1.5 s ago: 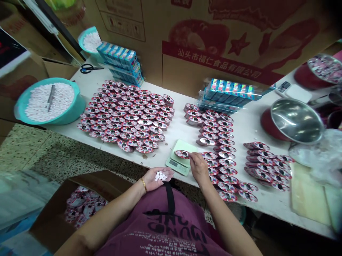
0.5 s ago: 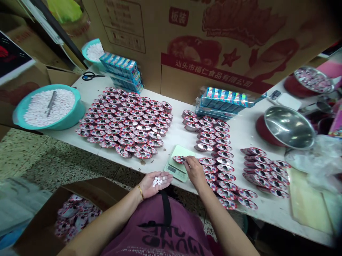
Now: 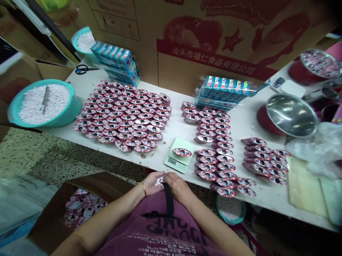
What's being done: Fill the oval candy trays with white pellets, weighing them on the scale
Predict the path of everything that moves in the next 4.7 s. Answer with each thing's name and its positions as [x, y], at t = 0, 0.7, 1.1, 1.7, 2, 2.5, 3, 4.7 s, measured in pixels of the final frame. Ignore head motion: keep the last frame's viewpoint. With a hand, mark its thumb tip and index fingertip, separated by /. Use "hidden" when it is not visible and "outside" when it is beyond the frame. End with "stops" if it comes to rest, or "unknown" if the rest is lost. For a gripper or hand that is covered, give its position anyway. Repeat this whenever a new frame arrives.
oval candy tray: [182, 152] [179, 152] [178, 112] [172, 102] stops
oval candy tray: [189, 105] [189, 105] [189, 105] [183, 104] [180, 102] [183, 149] stops
handful of white pellets: [159, 181] [157, 178] [143, 172] [134, 175] [136, 175] [156, 167] [154, 183] [163, 180]
left hand: [165, 173]/[167, 176] [162, 171]/[167, 171] [147, 165]/[151, 163] [137, 167]/[140, 166] [140, 166]/[144, 164] [157, 158]/[165, 159] [159, 172]/[163, 175] [167, 172]/[171, 174]
right hand: [166, 183]/[163, 181] [181, 162]/[181, 151] [182, 118]/[181, 110] [184, 104]/[185, 101] [182, 105]/[180, 98] [168, 165]/[165, 157] [160, 183]/[157, 183] [178, 171]/[174, 170]

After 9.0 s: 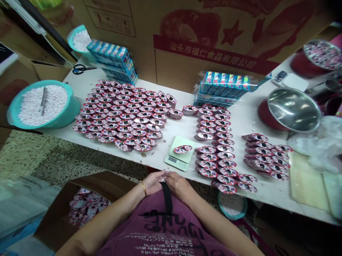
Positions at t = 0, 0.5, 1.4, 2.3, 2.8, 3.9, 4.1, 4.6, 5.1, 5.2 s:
oval candy tray: [190, 110] [190, 110] [187, 109] [181, 149] [181, 149] [181, 149] [181, 149] [180, 149] [170, 125] [170, 123]
handful of white pellets: [162, 179] [166, 177] [141, 174] [155, 177] hidden [158, 178] [160, 176] [153, 175] [142, 173] [142, 172]
left hand: [165, 171]/[171, 174] [166, 167]/[172, 170] [143, 169]/[146, 167] [156, 166]/[164, 169] [160, 172]/[164, 174] [161, 173]/[165, 173] [160, 177]/[163, 171] [154, 172]/[156, 167] [144, 171]/[146, 166] [144, 170]/[146, 165]
right hand: [166, 184]/[161, 181] [178, 167]/[175, 162] [190, 109]/[187, 104] [158, 181]/[155, 178] [161, 184]/[158, 183] [191, 157]/[189, 154] [194, 160]/[195, 152] [183, 155]/[184, 143] [172, 129]/[172, 123] [175, 127]/[174, 120]

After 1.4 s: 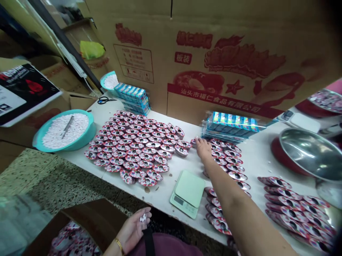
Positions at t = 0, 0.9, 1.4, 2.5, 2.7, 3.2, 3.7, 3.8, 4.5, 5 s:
oval candy tray: [195, 142] [190, 189] [190, 189] [190, 189] [190, 189] [189, 188] [178, 158] [178, 156] stops
oval candy tray: [220, 225] [220, 225] [220, 225] hidden hidden hidden hidden hidden [211, 218] [192, 188]
handful of white pellets: [143, 218] [159, 225] hidden [162, 227] [165, 224] [157, 220] [144, 216] [144, 214] [159, 217] hidden
left hand: [146, 211]/[149, 208] [161, 209]/[171, 215] [166, 218]/[170, 222] [166, 220]/[171, 219] [165, 225]/[168, 216] [158, 217]/[161, 209] [147, 213]/[150, 206] [147, 212]/[150, 205] [162, 212]/[166, 208] [162, 203]/[171, 207]
right hand: [199, 143]/[196, 137] [163, 231]/[159, 226] [166, 237]/[162, 235] [202, 202]/[199, 197] [206, 206]/[206, 195] [192, 197]/[194, 182] [181, 163]/[180, 156] [183, 161]/[183, 154] [218, 228]/[216, 227] [168, 223]/[165, 218]

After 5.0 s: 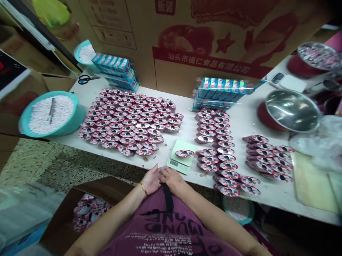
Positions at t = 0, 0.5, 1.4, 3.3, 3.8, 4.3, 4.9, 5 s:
right hand: [166, 178]/[162, 176] [161, 185]/[161, 186] [165, 186]/[163, 186] [127, 181]/[127, 180] [133, 186]/[132, 184] [118, 163]/[120, 158] [155, 175]/[153, 173] [161, 179]/[159, 179]

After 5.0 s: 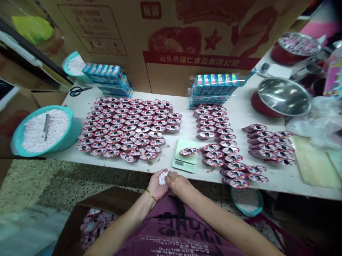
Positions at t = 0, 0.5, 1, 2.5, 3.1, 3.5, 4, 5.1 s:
oval candy tray: [189, 151] [189, 151] [189, 151] [181, 139] [172, 133] stops
oval candy tray: [214, 162] [214, 162] [214, 162] [214, 162] [214, 162] [209, 165] [190, 152] [190, 152]
handful of white pellets: [163, 178] [169, 177] [164, 180] [160, 181] [157, 178] [165, 180] [169, 180] [173, 168]
left hand: [164, 170]/[167, 170] [169, 170]/[172, 170] [164, 173]/[167, 172] [161, 174]/[166, 173] [159, 171]/[163, 170] [166, 173]/[170, 172] [170, 174]/[174, 171] [176, 163]/[181, 161]
right hand: [170, 182]/[167, 182] [191, 157]/[187, 156] [195, 153]/[192, 151] [184, 142]/[181, 136] [216, 172]/[218, 167] [214, 168]/[213, 167] [199, 169]/[196, 166] [194, 158]/[190, 157]

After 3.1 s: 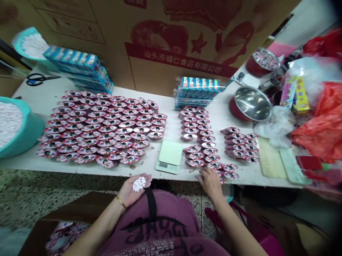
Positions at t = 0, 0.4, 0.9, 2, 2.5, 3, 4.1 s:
oval candy tray: [196, 163] [191, 165] [174, 154] [174, 154] [174, 154] [174, 155] [144, 148]
handful of white pellets: [139, 184] [147, 186] [152, 185] [156, 173] [148, 182] [146, 187] [132, 189]
left hand: [141, 177]/[145, 175] [149, 178]/[153, 177] [152, 179]/[157, 176] [159, 167]/[164, 165] [150, 176]/[155, 172] [150, 180]/[155, 178] [135, 181]/[140, 178]
right hand: [197, 173]/[198, 168] [195, 170]/[194, 169] [181, 172]/[179, 169] [177, 162]/[173, 161] [190, 161]/[186, 158] [181, 166]/[181, 156] [151, 151]/[146, 144]

